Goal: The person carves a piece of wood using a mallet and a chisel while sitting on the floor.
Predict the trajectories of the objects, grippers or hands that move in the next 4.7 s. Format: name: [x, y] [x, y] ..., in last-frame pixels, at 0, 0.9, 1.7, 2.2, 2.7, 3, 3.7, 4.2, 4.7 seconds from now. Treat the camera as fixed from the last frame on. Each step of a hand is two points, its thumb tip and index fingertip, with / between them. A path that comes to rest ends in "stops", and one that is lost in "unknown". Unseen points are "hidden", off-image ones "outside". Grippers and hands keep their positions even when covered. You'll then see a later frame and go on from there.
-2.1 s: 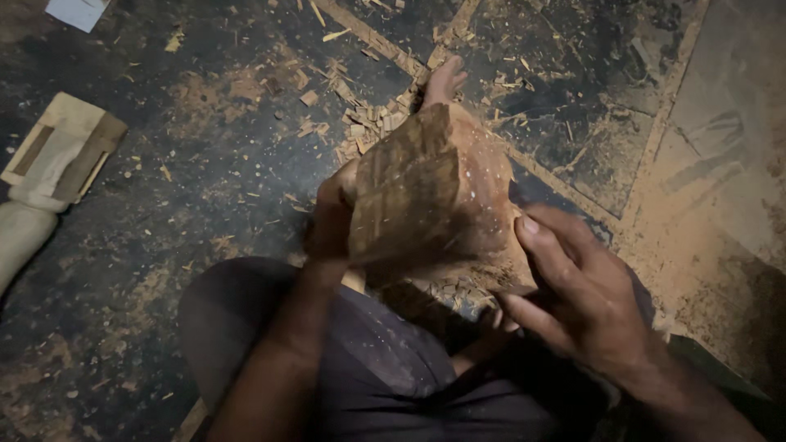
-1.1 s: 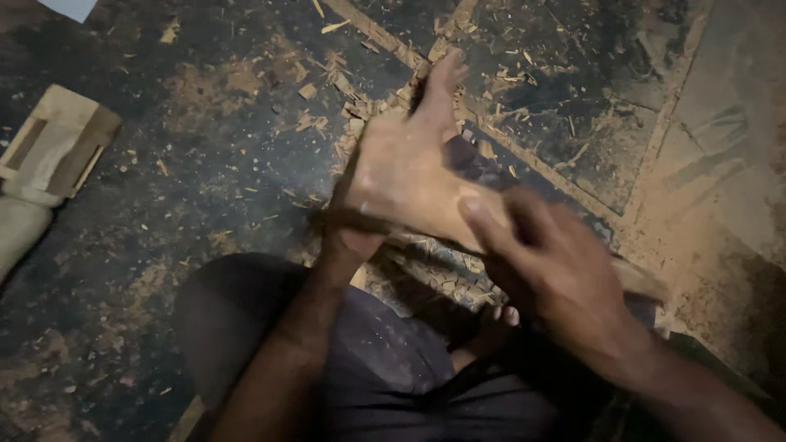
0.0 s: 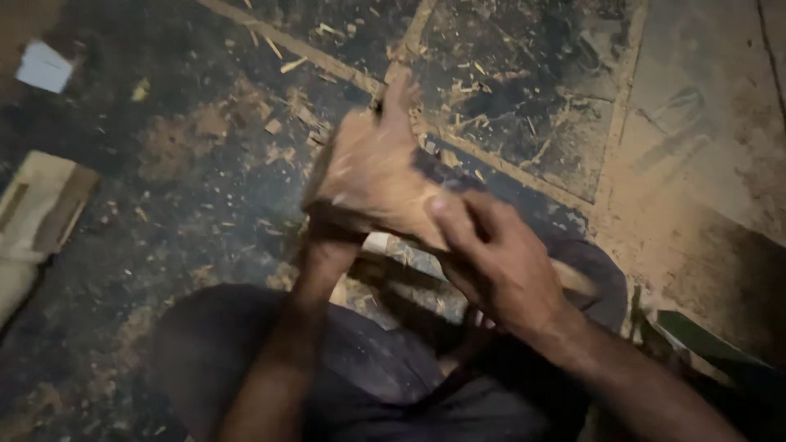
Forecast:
wooden mallet: [405, 203] [391, 214] [385, 185] [424, 310] [414, 314] [412, 318] [467, 272] [385, 201] [366, 221]
wide chisel with pale wooden handle: hidden hidden [351, 209] [322, 206] [310, 195] [309, 201] [320, 205] hidden hidden
left hand: [367, 211]/[365, 191] [371, 206]/[362, 186] [370, 212]/[353, 202] [357, 199]/[341, 200] [343, 190]/[329, 185] [343, 195]/[332, 182] [353, 198]/[339, 204] [342, 220]/[337, 207] [354, 219]/[345, 193]
right hand: [447, 259]/[441, 204] [442, 253]/[415, 216] [421, 258]/[424, 192] [442, 361]/[437, 339] [419, 362]/[425, 355] [420, 367]/[432, 349] [494, 381]/[485, 336] [473, 318]/[473, 234] [460, 326]/[452, 251]

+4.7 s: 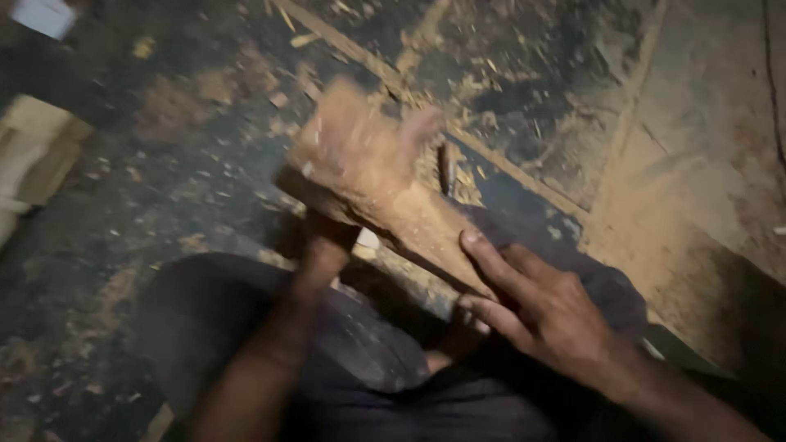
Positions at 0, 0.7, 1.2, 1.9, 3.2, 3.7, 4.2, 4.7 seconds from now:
wooden mallet: [391, 196] [390, 181] [394, 189] [568, 156] [423, 186] [438, 192] [385, 217] [401, 205]
wide chisel with pale wooden handle: hidden hidden hidden [333, 171] [347, 209] [347, 203] hidden hidden
left hand: [366, 205]/[360, 177] [364, 210]/[360, 192] [374, 200]/[365, 200] [359, 172]/[356, 172] [377, 216]/[360, 196] [369, 205]/[361, 192] [374, 221]/[364, 203] [370, 210]/[360, 207]
right hand: [475, 309]/[475, 233] [454, 303]/[466, 235] [436, 291]/[446, 228] [549, 309]/[559, 240] [467, 326]/[489, 254] [485, 332]/[504, 261] [442, 317]/[449, 252] [461, 323]/[473, 261]

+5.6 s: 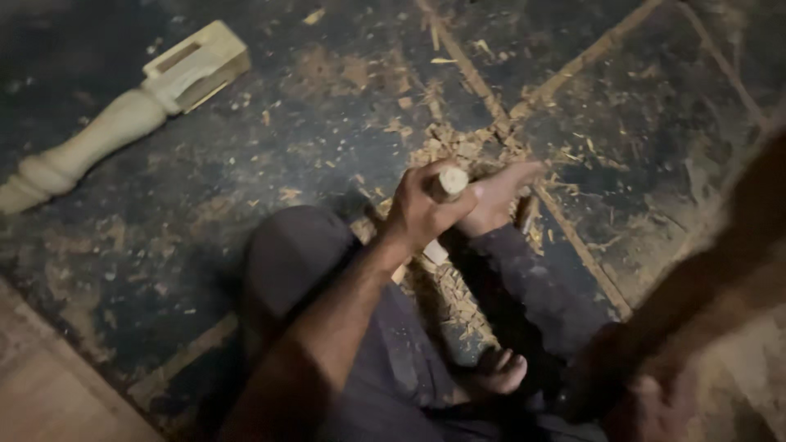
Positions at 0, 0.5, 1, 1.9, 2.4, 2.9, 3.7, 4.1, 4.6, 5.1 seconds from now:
wooden mallet: [700, 282] [580, 219] [481, 220] [548, 212] [488, 232] [512, 233] [501, 216] [523, 224] [545, 217] [481, 238]
wide chisel with pale wooden handle: [447, 187] [472, 209] hidden hidden hidden hidden hidden [423, 227] [432, 218] [432, 202]
left hand: [478, 198]/[462, 194] [490, 213]/[485, 200] [458, 218]/[454, 209] [460, 233]/[445, 225] [453, 241]/[447, 234] [441, 219]/[439, 208] [445, 223]/[441, 203] [453, 232]/[444, 216] [457, 230]/[449, 211] [434, 223]/[439, 209]
right hand: [571, 363]/[605, 321] [545, 341]/[573, 305] [501, 323]/[524, 275] [532, 362]/[578, 306] [529, 363]/[556, 306] [536, 371]/[573, 312] [525, 359]/[554, 299] [541, 364]/[569, 306] [526, 354]/[559, 304] [497, 346]/[521, 295]

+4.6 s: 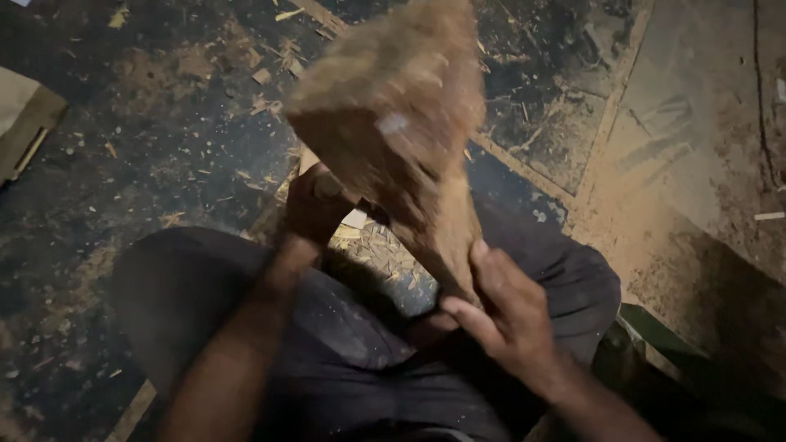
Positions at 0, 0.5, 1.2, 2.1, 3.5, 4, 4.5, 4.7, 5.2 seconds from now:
wooden mallet: [411, 153] [366, 196] [421, 211] [466, 144] [444, 142] [372, 168] [488, 130] [574, 132] [575, 127]
wide chisel with pale wooden handle: [327, 189] [320, 173] [310, 149] [328, 158] [348, 173] [343, 166] [337, 156] [307, 152] [345, 164]
left hand: [357, 192]/[343, 175] [341, 191]/[340, 174] [336, 161]/[332, 149] [358, 166]/[356, 133] [361, 181]/[363, 175] [367, 184]/[357, 183] [357, 166]/[338, 146] [350, 153]/[339, 148] [376, 168]/[360, 166]
right hand: [437, 299]/[451, 238] [418, 297]/[423, 240] [441, 280]/[444, 245] [471, 281]/[488, 224] [444, 282]/[470, 219] [429, 272]/[449, 221] [498, 269]/[501, 235] [548, 274]/[540, 249] [512, 275]/[525, 245]

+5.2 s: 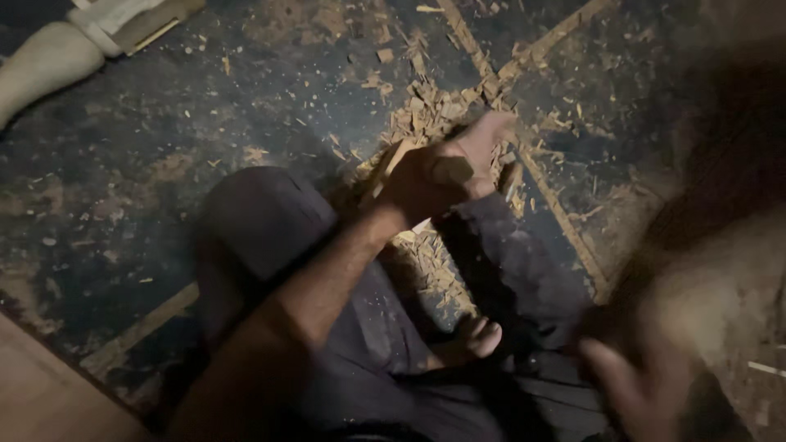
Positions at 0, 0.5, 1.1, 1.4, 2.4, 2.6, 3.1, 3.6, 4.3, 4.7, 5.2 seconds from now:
wooden mallet: [700, 221] [469, 177] [623, 161] [573, 149] [523, 222] [764, 314] [483, 255] [431, 323] [424, 322] stops
wide chisel with pale wooden handle: [448, 171] [442, 166] [435, 160] [434, 166] [439, 145] [427, 159] [443, 135] [408, 101] [471, 223] [483, 196] [483, 196]
narrow chisel with dark brown handle: [505, 180] [505, 180] [505, 180] [505, 180] [505, 180] [505, 180] [505, 180] [505, 180] [505, 180] [509, 199] [501, 191]
left hand: [480, 187]/[458, 178] [459, 180]/[454, 172] [450, 177]/[442, 158] [452, 181]/[444, 170] [462, 169]/[455, 141] [458, 172]/[452, 146] [465, 148]/[459, 133] [437, 115]/[429, 111] [524, 204]/[501, 180] [436, 112]/[426, 110] [471, 136]/[452, 116]
right hand: [579, 337]/[597, 313] [515, 306]/[551, 251] [514, 292]/[563, 245] [521, 305]/[570, 254] [513, 344]/[523, 309] [576, 343]/[586, 318] [485, 345]/[478, 320] [444, 379]/[433, 373] [440, 285]/[460, 247] [482, 230]/[487, 223] [488, 242]/[482, 232]

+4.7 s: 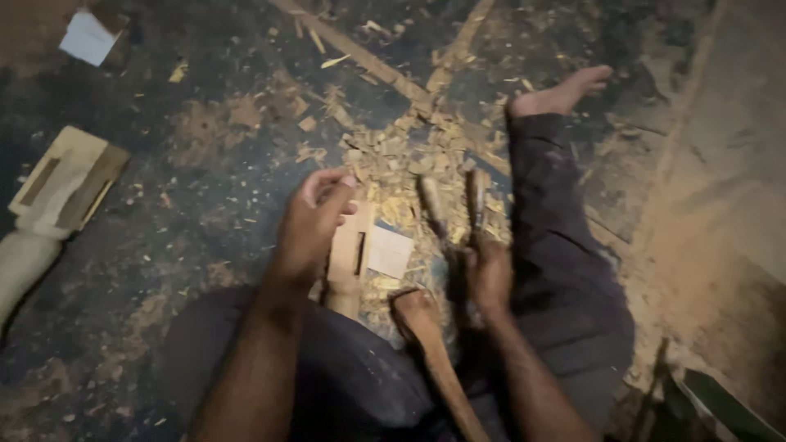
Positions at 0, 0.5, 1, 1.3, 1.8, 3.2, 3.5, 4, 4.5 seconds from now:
wooden mallet: [436, 356] [436, 356] [436, 356] [436, 356] [436, 356] [549, 208] [434, 211] [420, 268] [442, 315]
narrow chisel with dark brown handle: [476, 215] [463, 215] [406, 240] [436, 249] [441, 245] [395, 262] [371, 253] [362, 258] [352, 265]
left hand: [350, 185]/[347, 178] [387, 200]/[368, 182] [387, 220]/[372, 206] [374, 254]/[336, 196] [391, 225]/[352, 176] [413, 268]/[402, 263] [394, 268]/[383, 258] [375, 282]/[376, 239] [382, 275]/[373, 272]
right hand: [463, 253]/[466, 244] [469, 267]/[462, 258] [420, 303]/[409, 286] [446, 302]/[436, 293] [441, 297]/[436, 290] [507, 368]/[538, 304] [482, 355]/[492, 292] [458, 354]/[466, 313] [459, 359]/[453, 330]

